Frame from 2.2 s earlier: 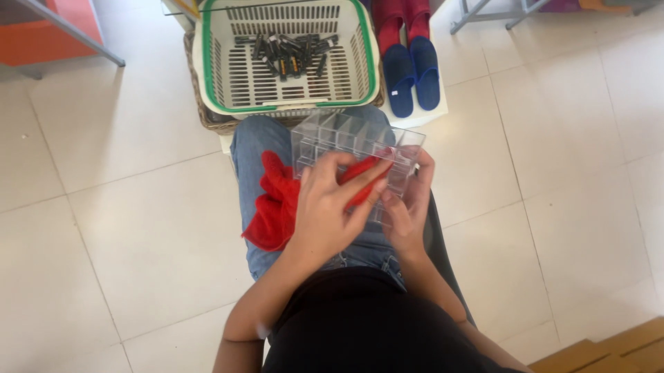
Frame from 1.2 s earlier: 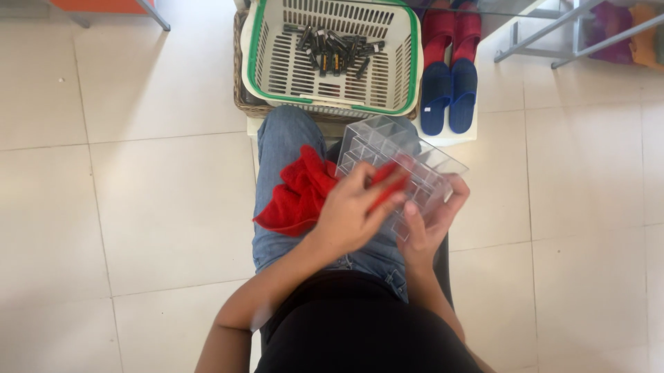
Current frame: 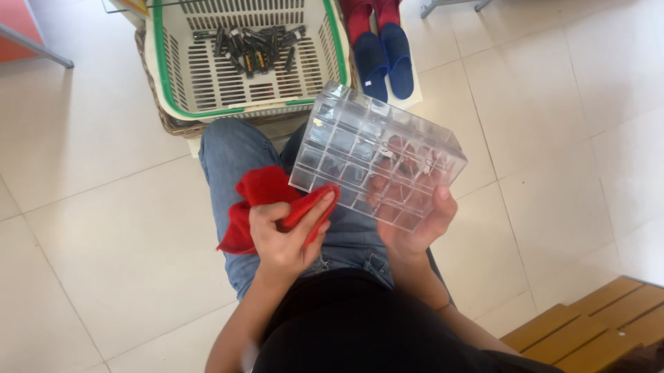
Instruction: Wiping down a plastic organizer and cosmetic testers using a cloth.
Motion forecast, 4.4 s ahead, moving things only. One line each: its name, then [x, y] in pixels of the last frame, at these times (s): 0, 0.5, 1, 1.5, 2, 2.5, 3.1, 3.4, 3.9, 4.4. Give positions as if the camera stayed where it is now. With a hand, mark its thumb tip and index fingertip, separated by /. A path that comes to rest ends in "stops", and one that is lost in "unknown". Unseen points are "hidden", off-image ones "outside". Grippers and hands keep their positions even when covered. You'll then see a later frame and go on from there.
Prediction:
red cloth: [265, 205] [265, 207] [249, 216] [242, 244] [262, 238] [276, 231] [271, 213] [275, 217] [284, 235] [293, 222]
clear plastic grid organizer: [376, 157] [373, 155] [359, 163] [295, 169] [266, 188] [280, 184] [281, 145] [279, 70] [238, 99] [241, 96]
left hand: [333, 225]/[330, 201] [338, 223]/[339, 210] [316, 209]/[317, 190] [300, 198]/[291, 165] [206, 217]/[254, 169] [230, 199]/[258, 180] [248, 172]/[222, 151] [243, 179]/[220, 164] [280, 185]/[269, 177] [302, 170]/[294, 162]
right hand: [444, 188]/[422, 138] [442, 185]/[413, 138] [421, 191]/[406, 141] [287, 235]/[294, 167] [317, 221]/[304, 208] [320, 215]/[312, 205] [324, 168]/[316, 164] [302, 111]/[300, 102] [264, 109]/[258, 103] [265, 108]/[257, 97]

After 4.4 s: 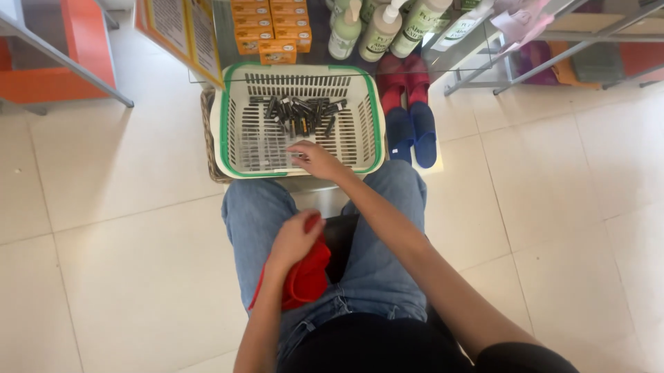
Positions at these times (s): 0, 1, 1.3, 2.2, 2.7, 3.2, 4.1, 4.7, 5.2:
red cloth: [305, 271] [261, 264] [267, 298] [216, 304] [172, 287] [102, 258] [206, 226] [246, 173] [232, 155]
clear plastic grid organizer: [272, 148] [271, 178] [267, 193] [280, 203] [293, 202] [289, 206] [282, 197] [286, 233] [291, 234]
white basket with green rim: [299, 121] [308, 185] [320, 235] [329, 221] [348, 220] [326, 211] stops
left hand: [320, 223]/[314, 214] [222, 198]/[211, 184] [224, 266]/[207, 241] [220, 290]/[208, 280] unknown
right hand: [293, 161]/[287, 151] [398, 176]/[396, 151] [424, 208]/[436, 168] [430, 233]/[449, 198] [431, 235]/[454, 201] [429, 222]/[445, 202] [317, 195]/[311, 174] [315, 255]/[301, 243] [327, 181]/[324, 158]

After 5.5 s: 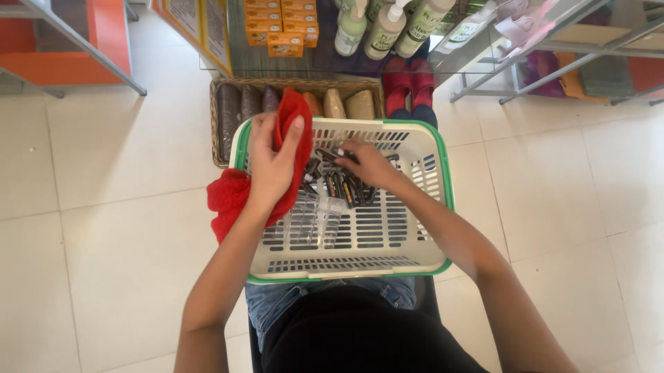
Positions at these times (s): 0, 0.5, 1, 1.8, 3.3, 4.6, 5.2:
red cloth: [259, 181] [259, 193] [259, 173] [258, 191] [258, 180] [254, 194] [258, 182]
dark cosmetic tester tube with white label: [337, 156] [344, 151] [289, 117] [329, 155] [347, 144] [336, 152] [355, 139]
left hand: [301, 121]/[289, 116] [315, 139]/[319, 133] [280, 114]/[272, 102] [322, 154]/[320, 137] [297, 128]/[295, 126] [323, 153]/[331, 131] [294, 129]/[297, 118]
right hand: [338, 163]/[339, 152] [337, 170]/[342, 143] [325, 207]/[310, 188] [335, 166]/[324, 168] [349, 156]/[341, 144] [343, 163]/[330, 157] [349, 150]/[353, 133]

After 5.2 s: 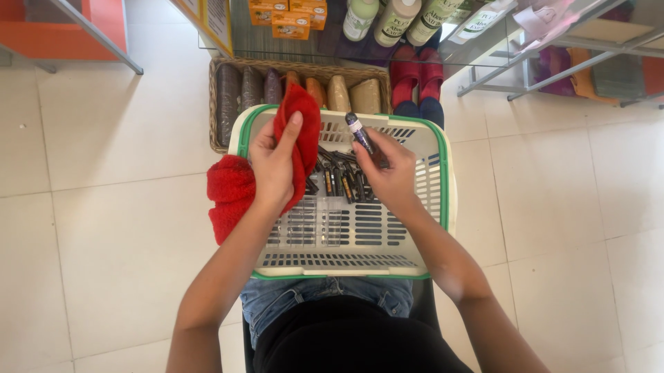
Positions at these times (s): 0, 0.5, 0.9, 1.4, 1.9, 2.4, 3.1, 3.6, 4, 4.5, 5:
red cloth: [257, 176] [234, 192] [251, 184] [254, 180] [193, 195] [226, 189] [221, 216] [215, 238] [195, 210] [205, 197] [220, 164]
dark cosmetic tester tube with white label: [361, 136] [350, 166] [340, 151] [320, 171] [269, 186] hidden hidden [264, 209] stops
black cosmetic tester tube with white label: hidden hidden hidden hidden hidden hidden [312, 169] [310, 164] [296, 144] [323, 136] [304, 120]
left hand: [298, 122]/[301, 110] [335, 145]/[321, 151] [314, 155]/[309, 128] [296, 170]/[292, 152] [257, 186]/[259, 177] [287, 199]/[278, 186] [296, 197]/[275, 207] [292, 219]/[271, 233] [284, 149]/[262, 145] [285, 163]/[260, 168] [208, 112]/[235, 131]
right hand: [354, 147]/[359, 130] [341, 168]/[342, 149] [339, 161]/[342, 141] [318, 182]/[314, 155] [328, 164]/[322, 154] [322, 168]/[315, 159] [318, 174]/[307, 165] [317, 170]/[306, 158] [310, 157]/[298, 140] [321, 144]/[317, 128] [307, 140]/[299, 121]

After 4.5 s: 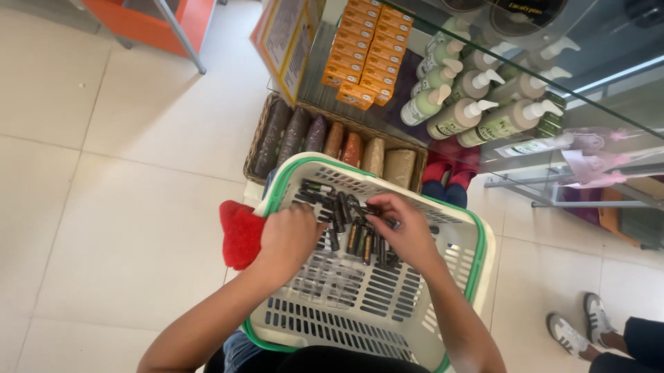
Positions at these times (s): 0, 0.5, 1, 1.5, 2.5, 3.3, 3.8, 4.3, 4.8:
red cloth: [242, 234] [275, 221] [247, 238] [248, 236] [244, 236] [244, 239] [244, 231] [254, 232] [264, 231]
black cosmetic tester tube with white label: [373, 212] [364, 197] [347, 236] [328, 222] [329, 221] hidden hidden [345, 225] [352, 210]
left hand: [327, 224]/[302, 220] [284, 171]/[300, 192] [335, 240]/[317, 233] [324, 225]/[320, 222] [287, 204]/[280, 197] [335, 252]/[348, 225] [338, 238]/[330, 233] [329, 224]/[317, 195] [324, 226]/[301, 213]
right hand: [369, 219]/[369, 203] [361, 217]/[358, 196] [337, 238]/[338, 212] [332, 236]/[333, 212] [334, 240]/[331, 214] [344, 245]/[337, 239] [330, 251]/[324, 264] [345, 234]/[335, 217] [352, 225]/[349, 207]

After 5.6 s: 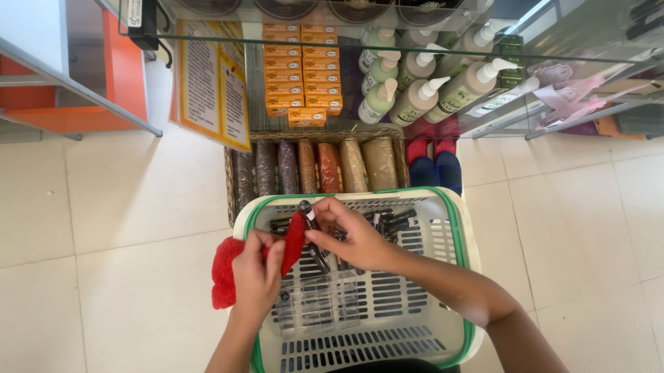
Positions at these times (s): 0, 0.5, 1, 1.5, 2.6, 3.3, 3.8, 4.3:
red cloth: [244, 264] [230, 265] [229, 266] [240, 262] [305, 257] [278, 259] [294, 250] [251, 254]
black cosmetic tester tube with white label: [311, 218] [297, 245] [319, 257] [314, 246] hidden [401, 246] [436, 235] [427, 250]
left hand: [276, 240]/[269, 247] [264, 237]/[268, 244] [289, 278]/[294, 242] [292, 257]/[296, 240] [399, 259]/[420, 239] [370, 239]/[380, 227] [330, 233]/[344, 210] [340, 296]/[331, 295]
right hand: [310, 236]/[313, 221] [302, 259]/[295, 237] [314, 266]/[305, 253] [316, 251]/[307, 243] [387, 261]/[382, 248] [400, 253]/[409, 238] [425, 247]/[443, 222] [417, 261]/[433, 241]

